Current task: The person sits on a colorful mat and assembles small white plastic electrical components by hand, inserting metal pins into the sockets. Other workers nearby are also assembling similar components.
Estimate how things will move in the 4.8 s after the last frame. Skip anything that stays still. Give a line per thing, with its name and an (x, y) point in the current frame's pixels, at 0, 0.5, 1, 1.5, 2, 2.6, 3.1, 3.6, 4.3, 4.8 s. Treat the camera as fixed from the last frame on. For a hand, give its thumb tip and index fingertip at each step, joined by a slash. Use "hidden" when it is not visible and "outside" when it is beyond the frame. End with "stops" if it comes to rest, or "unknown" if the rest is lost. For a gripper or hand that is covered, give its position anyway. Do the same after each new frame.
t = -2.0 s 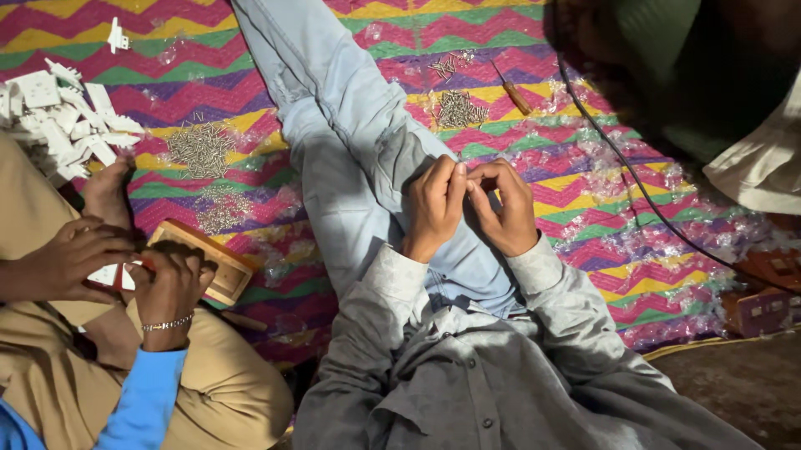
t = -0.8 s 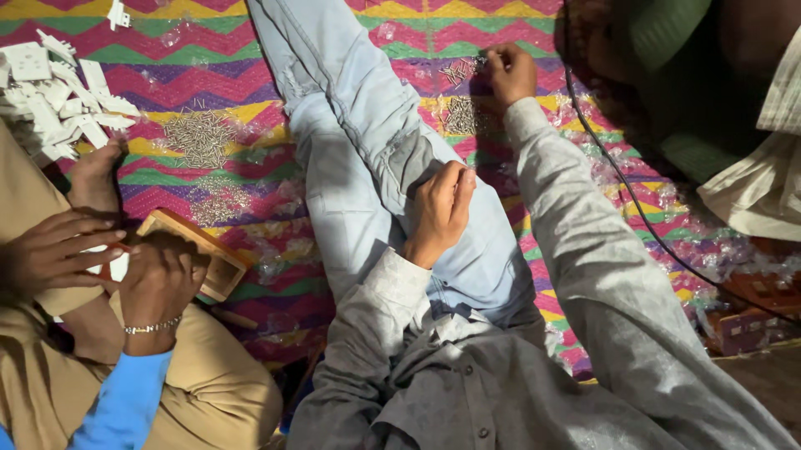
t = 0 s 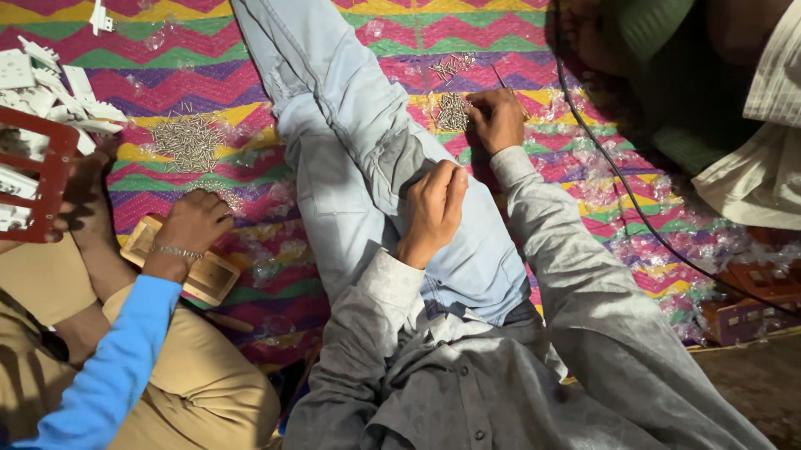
small metal screw: hidden hidden (474, 114) (473, 164) (465, 170) (468, 173) (474, 173) (469, 173) stops
left hand: (463, 171)/(462, 179) (462, 171)/(461, 181) (467, 167)/(459, 161) (465, 169)/(465, 162) (455, 168)/(460, 167) stops
right hand: (467, 110)/(473, 99) (470, 104)/(470, 98) (478, 114)/(481, 118) (478, 164)/(474, 164) (474, 170)/(468, 171) (475, 178)/(475, 169) stops

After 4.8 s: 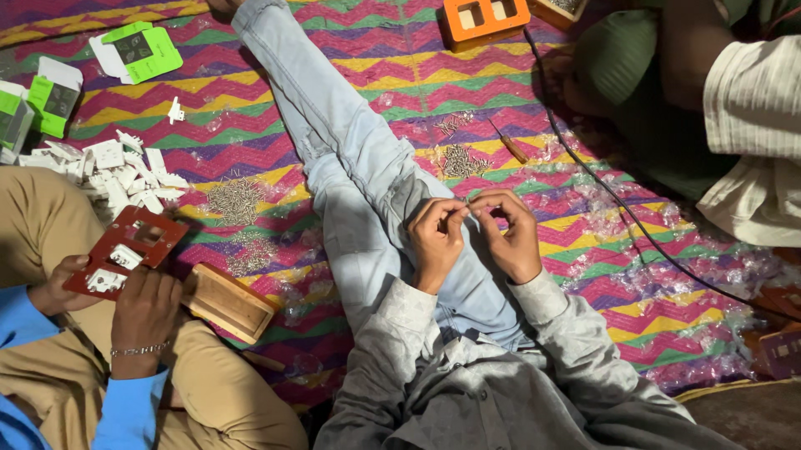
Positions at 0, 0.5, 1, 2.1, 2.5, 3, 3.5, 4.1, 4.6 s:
small metal screw: (468, 207) (469, 208) (467, 211) (461, 212) (465, 212) (460, 213) (459, 216) (496, 165) (460, 121)
left hand: (465, 205)/(461, 206) (464, 206)/(461, 207) (459, 208)/(457, 216) (455, 205)/(452, 218) (456, 207)/(454, 218) (453, 203)/(451, 221) (452, 203)/(448, 219) (455, 205)/(459, 217) (454, 207)/(459, 221)
right hand: (476, 210)/(475, 202) (475, 210)/(474, 203) (472, 213)/(471, 207) (468, 217)/(468, 212) (468, 217)/(469, 209) (466, 219)/(468, 209) (466, 222)/(467, 213) (495, 165)/(500, 167) (460, 116)/(468, 115)

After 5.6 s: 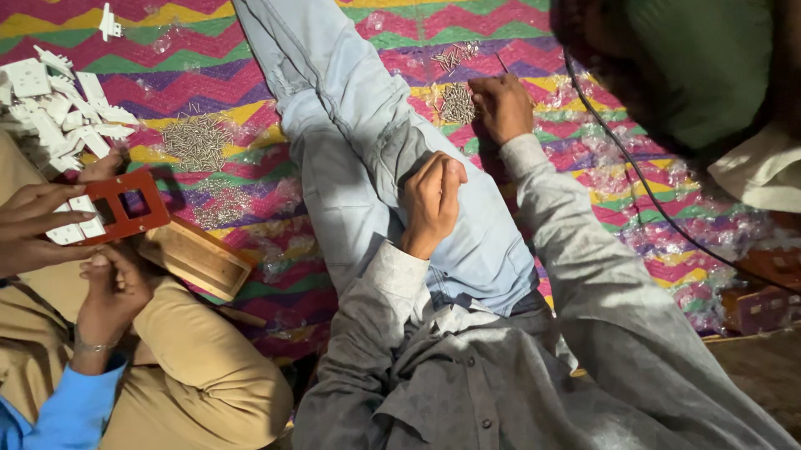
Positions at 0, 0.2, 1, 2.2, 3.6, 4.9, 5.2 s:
small metal screw: hidden hidden (497, 124) (480, 165) stops
left hand: (453, 162)/(459, 178) (452, 161)/(459, 179) (472, 159)/(465, 152) (471, 162)/(469, 162) stops
right hand: (477, 99)/(474, 85) (474, 93)/(471, 88) (501, 123)/(501, 123) (486, 165)/(483, 163) (487, 161)/(481, 157) (485, 162)/(479, 156) (480, 167)/(479, 160)

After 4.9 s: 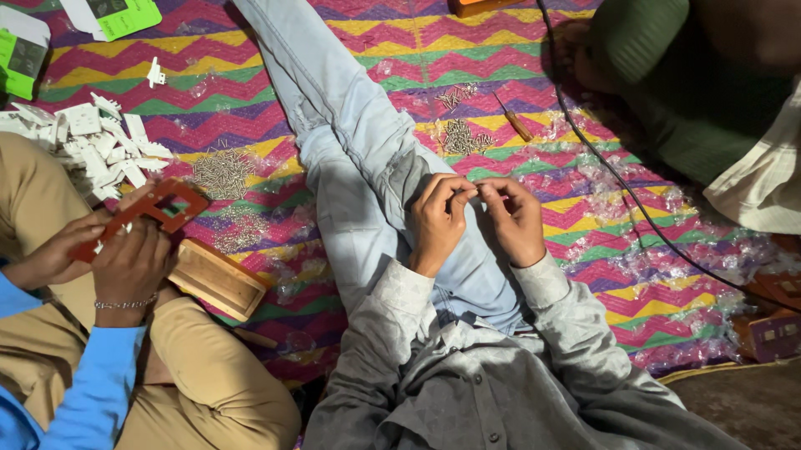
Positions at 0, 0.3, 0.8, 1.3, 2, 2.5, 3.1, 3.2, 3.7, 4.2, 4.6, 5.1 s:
small metal screw: (478, 188) (476, 189) (467, 193) (467, 193) (466, 194) (466, 196) (465, 198) (464, 200) (475, 187) (465, 89) hidden hidden
left hand: (470, 186)/(466, 185) (470, 189)/(464, 187) (461, 182)/(459, 196) (462, 183)/(458, 198) (459, 185)/(457, 198) (459, 183)/(455, 196) (460, 181)/(454, 202) (459, 180)/(453, 202) (451, 181)/(456, 200) (446, 184)/(455, 203) (445, 185)/(455, 205) (442, 193)/(451, 211)
right hand: (486, 189)/(480, 184) (480, 193)/(479, 187) (472, 199)/(472, 192) (471, 198)/(471, 191) (469, 199)/(470, 192) (468, 202)/(470, 196) (468, 202)/(473, 196) (467, 204)/(472, 197) (479, 183)/(482, 181) (468, 87)/(469, 86) (495, 81)/(493, 81) (489, 141)/(489, 130)

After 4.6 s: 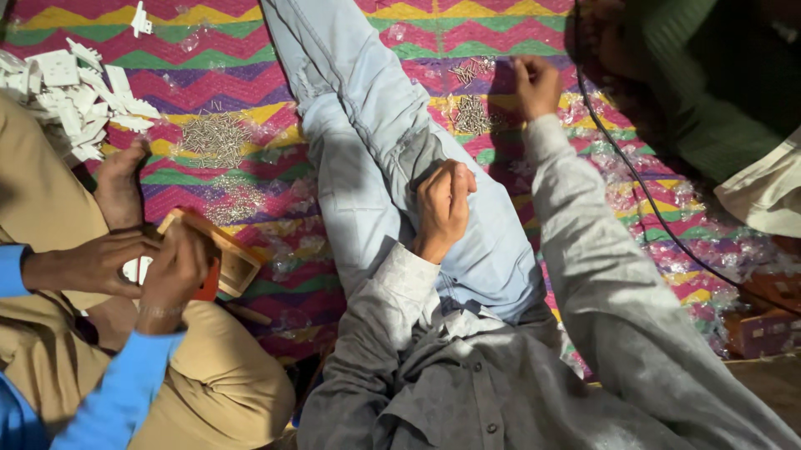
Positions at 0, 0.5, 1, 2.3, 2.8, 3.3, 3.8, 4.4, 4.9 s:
small metal screw: hidden hidden hidden (518, 161) (517, 164) (513, 168) (505, 172) (505, 176) (506, 167)
left hand: (456, 167)/(465, 188) (451, 175)/(459, 194) (277, 273)/(277, 261) (234, 230)/(231, 225) (114, 220)/(115, 211) (137, 213)/(129, 219) (155, 244)/(150, 236) (300, 181)/(299, 184) (493, 176)/(493, 190)
right hand: (512, 57)/(510, 56) (501, 122)/(501, 109) (494, 117)/(500, 114) (522, 153)/(523, 155) (527, 163)/(526, 163) (522, 169)/(518, 171) (510, 175)/(512, 172) (507, 181)/(512, 173) (514, 179)/(515, 167)

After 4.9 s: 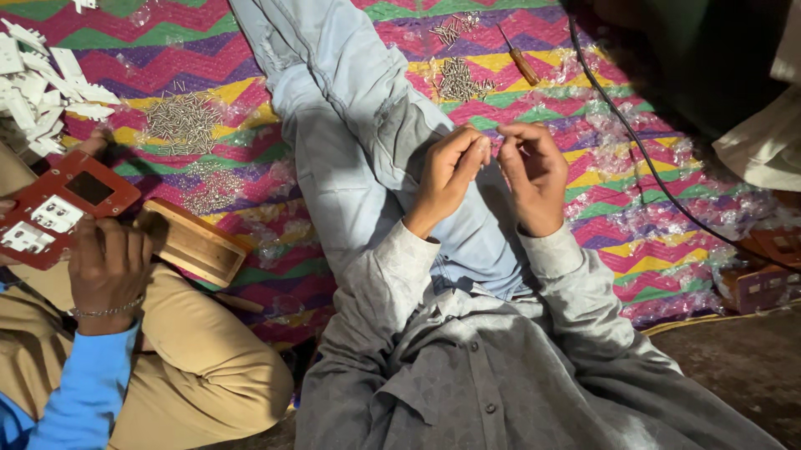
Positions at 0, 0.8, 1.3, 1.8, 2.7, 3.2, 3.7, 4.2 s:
small metal screw: (493, 135) (488, 149) (491, 149) (488, 148) (486, 150) (485, 152) (477, 57) (479, 13)
right hand: (502, 147)/(503, 133) (495, 148)/(500, 143) (493, 148)/(500, 145) (492, 148)/(498, 144) (490, 151)/(496, 147) (489, 152)/(497, 148) (475, 54)/(480, 56) (483, 6)/(484, 2)

